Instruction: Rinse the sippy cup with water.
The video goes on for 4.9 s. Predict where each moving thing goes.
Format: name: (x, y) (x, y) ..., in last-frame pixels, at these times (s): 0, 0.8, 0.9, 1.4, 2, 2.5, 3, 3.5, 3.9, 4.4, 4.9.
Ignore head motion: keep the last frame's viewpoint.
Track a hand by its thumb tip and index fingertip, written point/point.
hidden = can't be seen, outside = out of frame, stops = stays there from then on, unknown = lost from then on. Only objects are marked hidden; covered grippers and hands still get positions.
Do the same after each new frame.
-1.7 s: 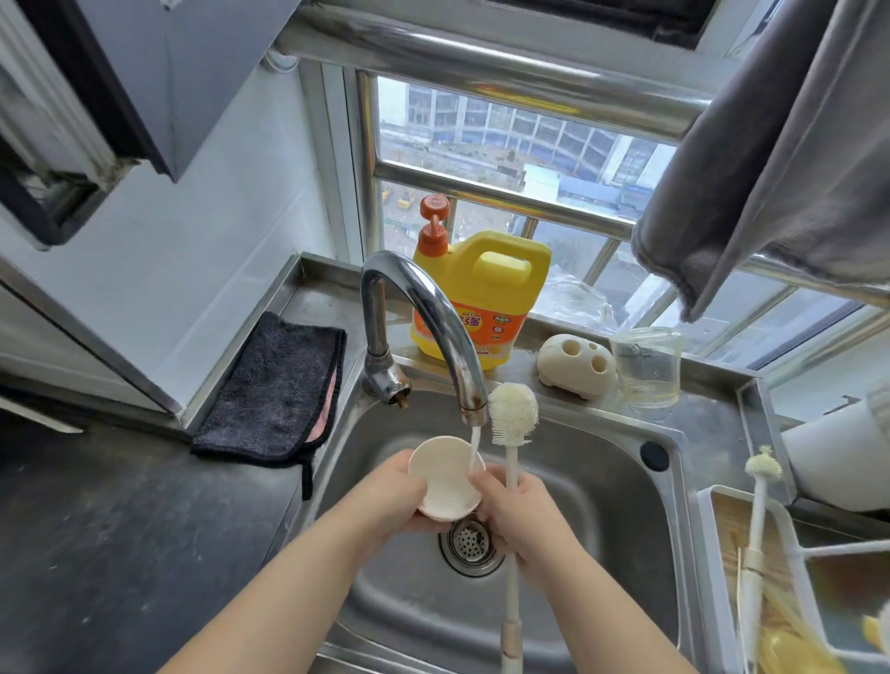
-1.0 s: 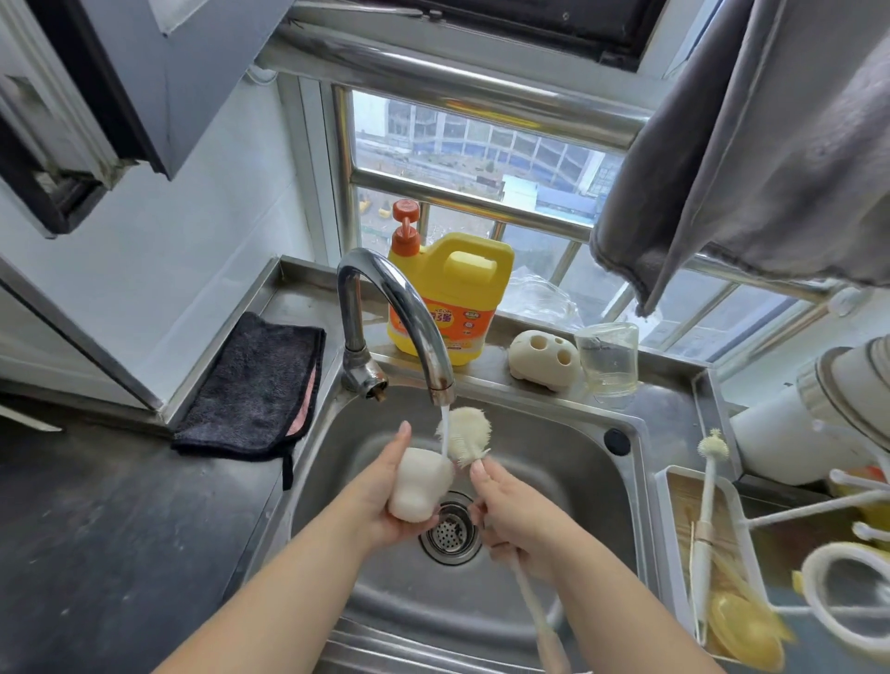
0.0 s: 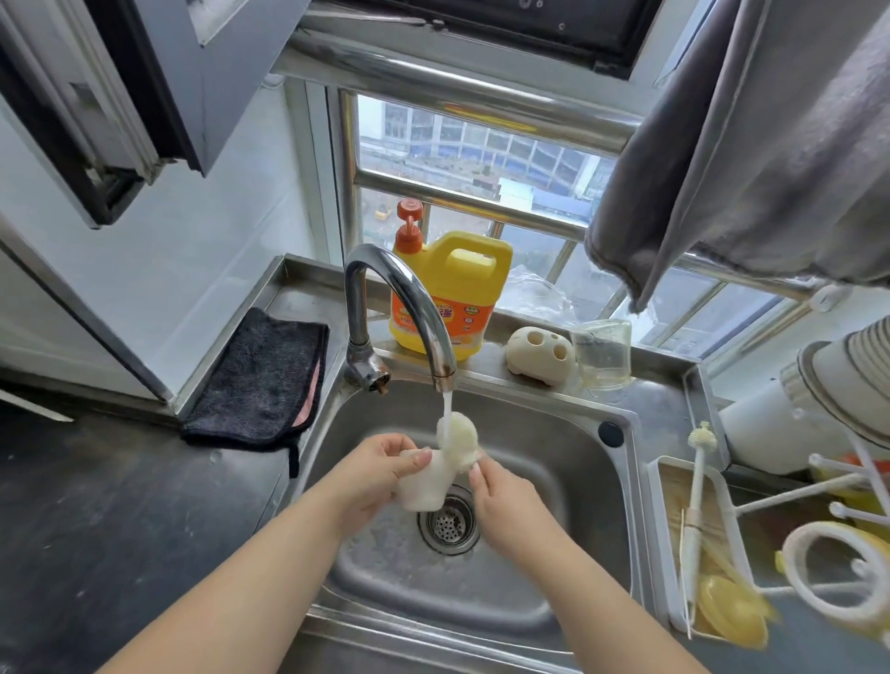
white bottle cap: (424, 481) (442, 452) (434, 441) (445, 465) (423, 426) (419, 410) (418, 415) (378, 428) (398, 433) (420, 427) (433, 425)
long white bottle brush: (458, 439) (462, 411) (461, 442) (460, 416) (452, 448) (467, 443) (473, 429) (442, 433) (459, 417) (440, 412) (464, 403)
left hand: (432, 454)/(418, 465) (427, 418)/(440, 437) (425, 419)/(439, 435) (450, 449)/(456, 450) (431, 450)/(420, 432) (428, 440)/(430, 427) (433, 437)/(442, 428) (391, 449)/(391, 417) (407, 433)/(411, 427) (437, 426)/(444, 435) (437, 431)/(434, 430)
right hand: (471, 462)/(458, 446) (477, 458)/(456, 401) (465, 486)/(434, 434) (474, 459)/(455, 418) (470, 481)/(445, 437) (472, 452)/(462, 453) (456, 431)/(465, 444) (455, 408)/(442, 435) (429, 406)/(430, 440) (437, 431)/(428, 392) (466, 408)/(461, 380)

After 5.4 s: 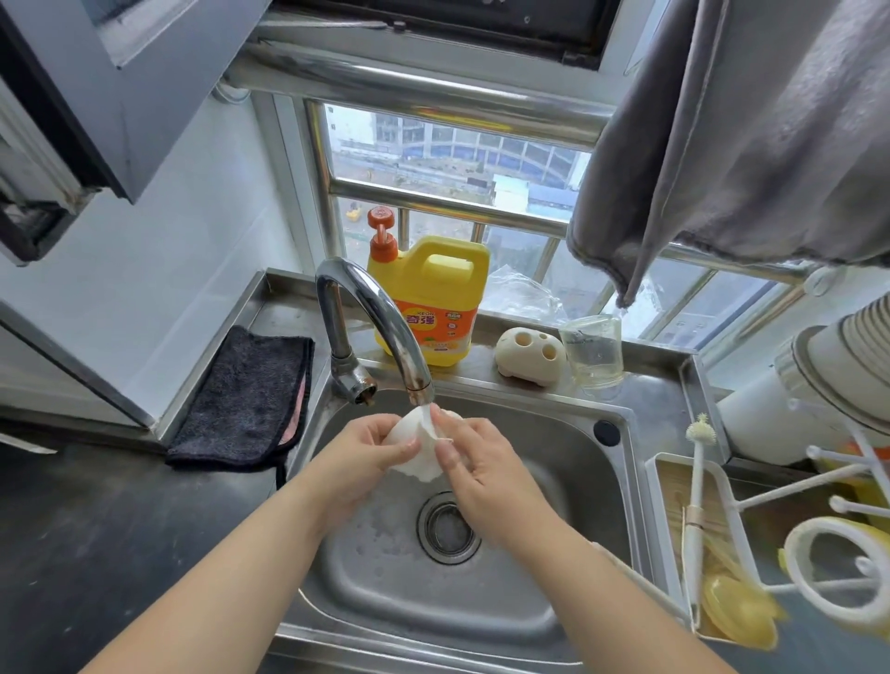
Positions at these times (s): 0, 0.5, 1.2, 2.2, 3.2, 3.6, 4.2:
white bottle cap: (416, 442) (421, 436) (409, 450) (409, 443) (429, 448) (419, 435) (403, 421)
long white bottle brush: (437, 422) (458, 404) (445, 442) (452, 434) (459, 417) (459, 402) (457, 421)
left hand: (426, 442)/(432, 440) (434, 465)/(426, 434) (426, 456)/(423, 445) (429, 474)/(431, 446) (428, 437)/(427, 449) (406, 424)/(414, 430) (382, 393)/(407, 390)
right hand: (438, 438)/(428, 399) (457, 415)/(456, 374) (437, 465)/(426, 418) (440, 457)/(430, 407) (450, 442)/(445, 387) (449, 424)/(448, 374) (442, 447)/(442, 393)

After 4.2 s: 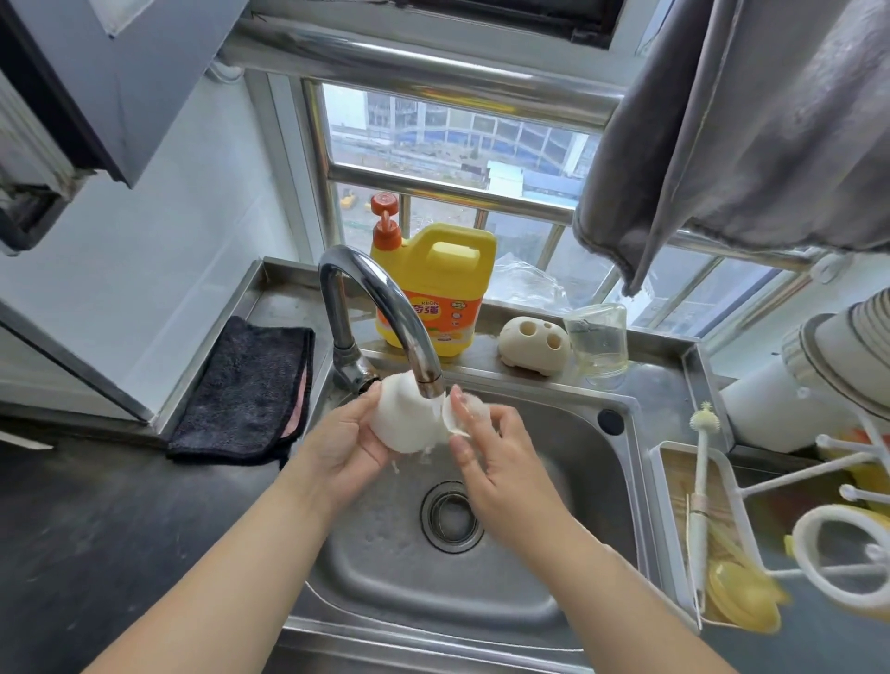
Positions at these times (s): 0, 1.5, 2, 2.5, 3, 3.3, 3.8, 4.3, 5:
white bottle cap: (410, 413) (411, 460) (423, 455) (420, 450) (422, 459) (427, 455) (423, 458) (437, 444) (423, 442)
long white bottle brush: (466, 413) (432, 455) (430, 468) (543, 469) (427, 479) (435, 485) (433, 469) (438, 479) (421, 475)
left hand: (388, 385)/(414, 382) (422, 422)/(430, 426) (423, 444)/(441, 419) (411, 441)/(434, 428) (405, 468)/(435, 438) (403, 453)/(436, 412) (399, 469)/(440, 435) (446, 465)/(450, 421) (438, 439)/(438, 409)
right hand: (452, 439)/(450, 384) (434, 464)/(446, 453) (464, 468)/(443, 443) (451, 484)/(431, 436) (444, 484)/(435, 475) (446, 463)/(432, 451) (472, 476)/(446, 442) (445, 465)/(429, 454) (437, 480)/(420, 455)

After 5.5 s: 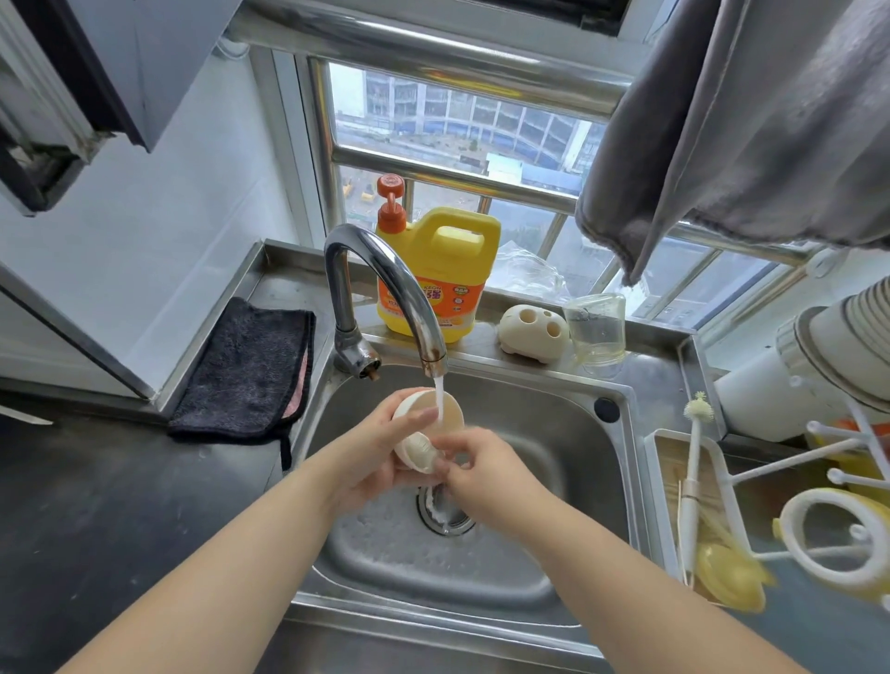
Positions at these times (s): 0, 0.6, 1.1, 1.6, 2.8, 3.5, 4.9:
white bottle cap: (431, 424) (431, 429) (435, 430) (432, 443) (441, 406) (439, 408) (427, 440)
long white bottle brush: (419, 450) (426, 464) (422, 463) (436, 465) (431, 424) (428, 428) (435, 463)
left hand: (442, 412)/(445, 401) (446, 409)/(450, 394) (443, 399)/(454, 391) (436, 399)/(449, 405) (446, 402)/(449, 377) (439, 383)/(442, 390) (438, 403)/(443, 411)
right hand: (432, 457)/(416, 439) (442, 465)/(419, 443) (439, 458)/(423, 450) (457, 461)/(434, 440) (444, 433)/(421, 416) (434, 435)/(412, 423) (465, 472)/(425, 432)

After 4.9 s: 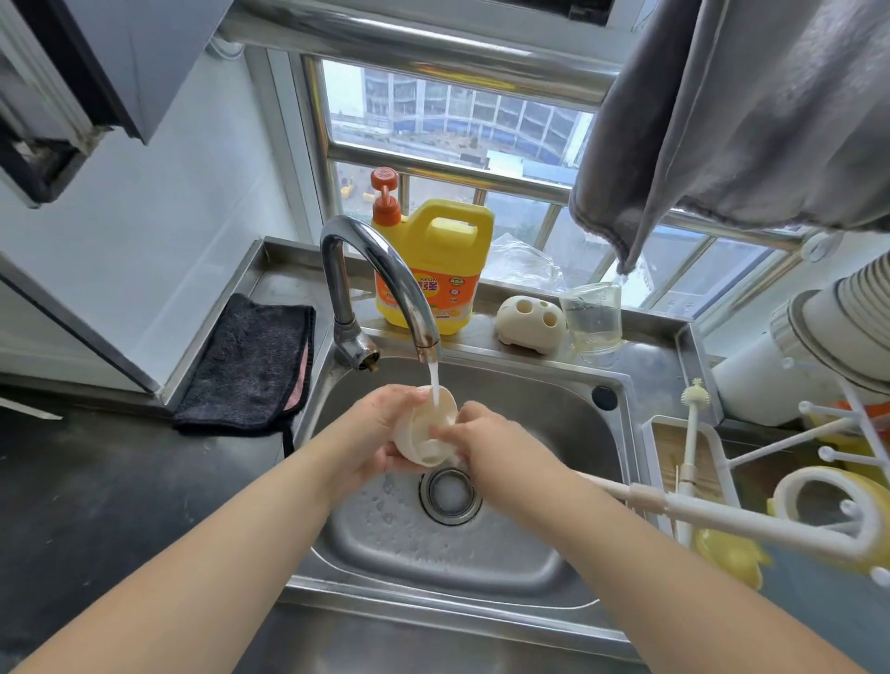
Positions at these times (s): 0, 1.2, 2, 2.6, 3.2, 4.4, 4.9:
white bottle cap: (424, 427) (426, 431) (413, 418) (422, 417) (361, 420) (434, 429) (433, 428)
long white bottle brush: (432, 449) (435, 449) (498, 442) (483, 434) (426, 400) (492, 379) (493, 380)
left hand: (434, 389)/(440, 399) (436, 397)/(432, 402) (404, 391)/(413, 398) (424, 388)/(422, 405) (391, 444)/(349, 392) (373, 369)/(379, 388) (359, 347)/(383, 366)
right hand: (462, 457)/(422, 419) (457, 470)/(420, 438) (513, 455)/(492, 440) (501, 454)/(483, 435) (439, 404)/(423, 427) (450, 413)/(462, 416) (448, 414)/(462, 415)

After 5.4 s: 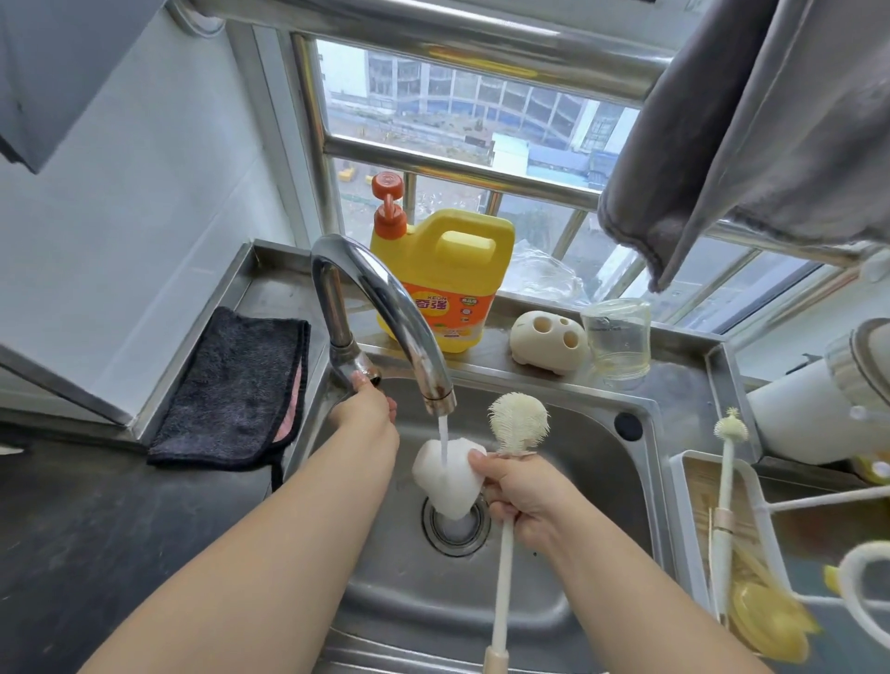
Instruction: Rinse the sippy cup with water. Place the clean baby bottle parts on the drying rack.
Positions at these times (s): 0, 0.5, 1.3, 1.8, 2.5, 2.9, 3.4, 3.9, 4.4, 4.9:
white bottle cap: (449, 475) (457, 477) (503, 464) (500, 487) (508, 497) (513, 481) (521, 467) (508, 464) (513, 441) (514, 453)
long white bottle brush: (519, 422) (536, 422) (649, 383) (699, 397) (660, 438) (674, 416) (718, 405) outside (825, 189) (715, 155)
left hand: (357, 372)/(375, 394) (480, 492)/(464, 453) (535, 485)/(503, 423) (526, 519)/(491, 456) (535, 525)/(498, 475) (546, 516)/(492, 451) (559, 500)/(500, 443) (540, 502)/(484, 438) (548, 481)/(489, 402) (550, 494)/(494, 409)
right hand: (467, 460)/(485, 464) (480, 457)/(494, 466) (606, 404)/(587, 417) (643, 404)/(631, 445) (623, 446)/(610, 473) (630, 438)/(641, 469) (659, 427)/(651, 456) (840, 277)/(789, 296) (754, 222)/(724, 246) (661, 210)/(651, 222)

